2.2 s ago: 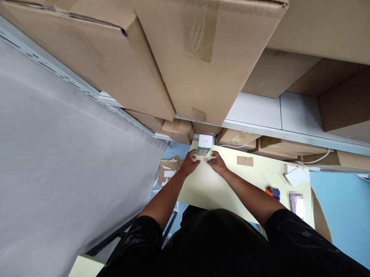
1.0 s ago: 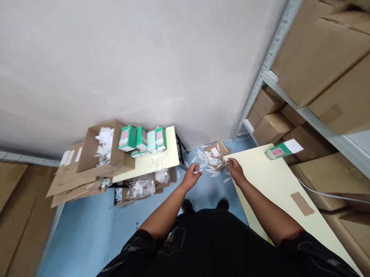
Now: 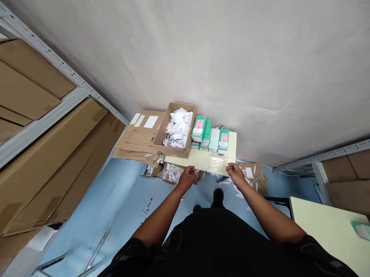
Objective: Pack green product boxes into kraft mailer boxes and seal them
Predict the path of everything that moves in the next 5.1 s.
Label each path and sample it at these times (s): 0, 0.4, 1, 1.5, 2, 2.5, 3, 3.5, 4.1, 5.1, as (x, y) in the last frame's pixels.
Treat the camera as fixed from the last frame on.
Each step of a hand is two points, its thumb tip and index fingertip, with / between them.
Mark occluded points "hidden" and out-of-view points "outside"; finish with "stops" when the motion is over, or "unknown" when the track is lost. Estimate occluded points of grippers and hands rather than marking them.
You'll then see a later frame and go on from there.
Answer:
kraft mailer box with white labels: (145, 127) (145, 127) (145, 127) (136, 128) (142, 127) (115, 123) (105, 116) (163, 128) (252, 170) outside
left hand: (196, 174)/(194, 168) (191, 165)/(189, 161) (146, 166)/(145, 162) (126, 146)/(125, 142) (135, 140)/(131, 139) (106, 135)/(108, 132) (74, 143)/(82, 135) (125, 131)/(139, 132) (224, 158)/(232, 165) unknown
right hand: (226, 169)/(227, 165) (218, 157)/(217, 154) (171, 163)/(171, 162) (146, 159)/(149, 157) (147, 158)/(149, 156) (144, 158)/(148, 157) (127, 133)/(133, 132) (178, 146)/(181, 146) (278, 197)/(272, 192) outside/(366, 264)

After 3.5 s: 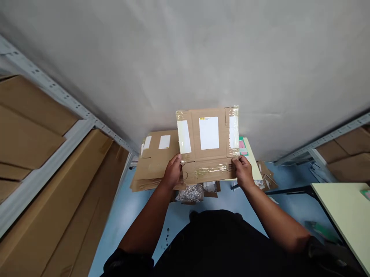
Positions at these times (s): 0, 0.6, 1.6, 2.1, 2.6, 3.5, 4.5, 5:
kraft mailer box with white labels: (209, 144) (297, 164) outside outside outside outside outside outside
left hand: (180, 154)/(187, 153) (281, 159)/(282, 164) unknown
right hand: (233, 158)/(231, 158) (333, 182)/(322, 180) outside outside outside outside outside outside

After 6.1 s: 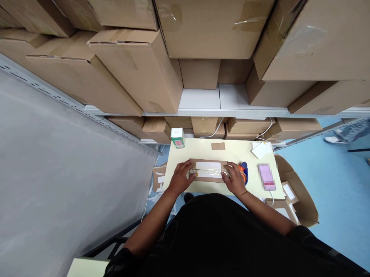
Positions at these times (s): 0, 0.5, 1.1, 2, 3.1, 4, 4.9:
kraft mailer box with white labels: (208, 170) (209, 170) (209, 171) (210, 170) (210, 170) (188, 176) (188, 176)
orange and blue tape dispenser: (243, 172) (243, 172) (243, 172) (243, 172) (243, 165) (209, 168) (209, 170)
left hand: (194, 174)/(195, 164) (194, 172)/(195, 164) (193, 167)/(193, 165) (194, 165)/(191, 158) (195, 166)/(190, 158) (197, 163)/(200, 166) (195, 166)/(198, 170)
right hand: (223, 173)/(223, 165) (223, 173)/(222, 168) (225, 169)/(227, 167) (224, 168)/(225, 165) (245, 167)/(246, 165) (215, 174)/(212, 160) (216, 177)/(213, 163)

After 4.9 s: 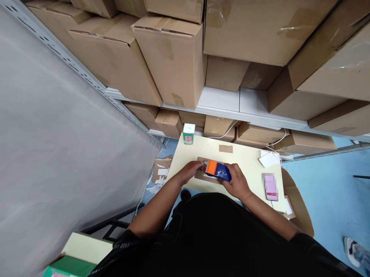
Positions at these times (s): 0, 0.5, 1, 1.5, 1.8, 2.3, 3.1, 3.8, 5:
kraft mailer box with white labels: (207, 174) (207, 174) (207, 174) (207, 174) (207, 174) (207, 174) (207, 174) (208, 169) (222, 161)
orange and blue tape dispenser: (218, 170) (215, 168) (221, 171) (220, 171) (223, 171) (227, 173) (222, 173) (221, 173) (254, 168)
left hand: (205, 164)/(207, 168) (203, 167)/(203, 167) (190, 166)/(191, 166) (183, 166)/(185, 166) (187, 169)/(188, 169) (186, 174)/(187, 175) (194, 174)/(195, 174) (206, 188)/(203, 161) (203, 178)/(206, 155)
right hand: (224, 177)/(223, 163) (219, 176)/(220, 161) (226, 179)/(223, 163) (226, 179)/(222, 162) (231, 178)/(224, 162) (235, 179)/(226, 163) (231, 178)/(222, 164) (230, 178)/(222, 164) (261, 174)/(252, 160)

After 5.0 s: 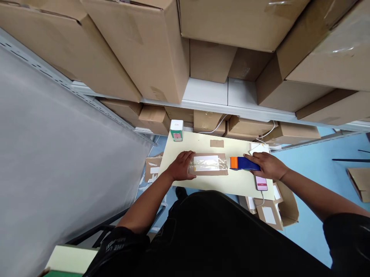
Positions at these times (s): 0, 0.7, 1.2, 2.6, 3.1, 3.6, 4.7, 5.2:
kraft mailer box with white labels: (209, 164) (214, 162) (216, 166) (214, 167) (217, 171) (217, 176) (201, 186) (192, 236)
orange and blue tape dispenser: (244, 163) (241, 165) (229, 164) (238, 162) stops
left hand: (194, 177)/(196, 153) (194, 177)/(196, 153) (194, 176)/(197, 153) (186, 153)/(191, 159) (189, 160)/(189, 162) (186, 163)/(189, 165) (187, 176)/(188, 167) unknown
right hand: (251, 169)/(243, 155) (248, 169)/(240, 158) (230, 169)/(229, 163) (225, 155)/(222, 160) (230, 165)/(229, 167) (231, 170)/(229, 169) (227, 175)/(225, 171) unknown

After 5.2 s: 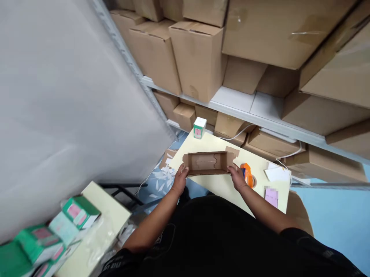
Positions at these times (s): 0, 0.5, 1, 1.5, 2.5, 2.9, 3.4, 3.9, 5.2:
kraft mailer box with white labels: (195, 177) (174, 188) (124, 255) outside outside outside outside outside (127, 240)
wad of crumpled white paper: hidden hidden hidden hidden outside outside outside outside (125, 248)

